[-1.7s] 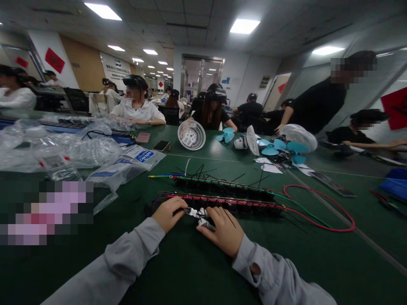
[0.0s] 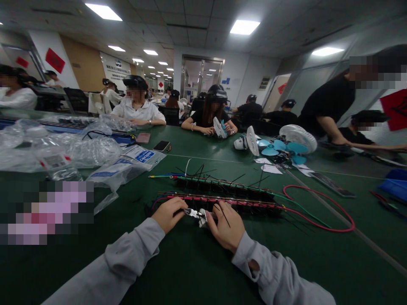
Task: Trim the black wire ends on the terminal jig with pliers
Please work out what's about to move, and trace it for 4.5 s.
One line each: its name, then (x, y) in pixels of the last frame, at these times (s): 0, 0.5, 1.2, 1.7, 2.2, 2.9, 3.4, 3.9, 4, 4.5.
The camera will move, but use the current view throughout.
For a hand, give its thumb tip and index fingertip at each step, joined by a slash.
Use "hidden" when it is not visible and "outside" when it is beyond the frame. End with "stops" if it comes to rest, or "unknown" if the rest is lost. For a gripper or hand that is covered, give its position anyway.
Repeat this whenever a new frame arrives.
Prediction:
left hand: (185, 211)/(189, 211) (184, 211)/(189, 212) (183, 211)/(190, 212) (184, 210)/(189, 211) (185, 210)/(190, 212) (184, 210)/(190, 211) (186, 218)/(178, 223) (205, 260)/(211, 269) (203, 244)/(208, 248) (196, 237)/(202, 239)
right hand: (208, 212)/(213, 215) (209, 211)/(212, 213) (210, 214)/(213, 215) (210, 215)/(212, 219) (211, 216)/(212, 221) (207, 229)/(208, 223) (212, 222)/(211, 218) stops

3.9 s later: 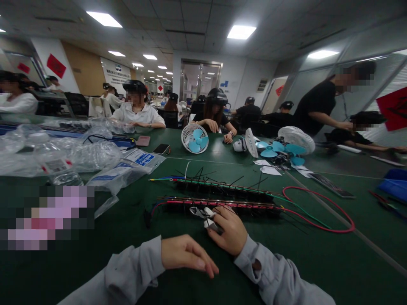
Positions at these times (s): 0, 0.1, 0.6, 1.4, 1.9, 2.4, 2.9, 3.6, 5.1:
left hand: (205, 263)/(212, 272) (203, 246)/(208, 251) (196, 239)/(203, 242) (179, 207)/(187, 203) (184, 210)/(189, 206) stops
right hand: (211, 225)/(211, 221) (211, 226)/(211, 222) (211, 226)/(210, 223) (209, 227)/(210, 223) (210, 226)/(209, 222) (211, 227)/(207, 216) (209, 226)/(205, 217) (208, 226)/(203, 215) (206, 227)/(208, 210)

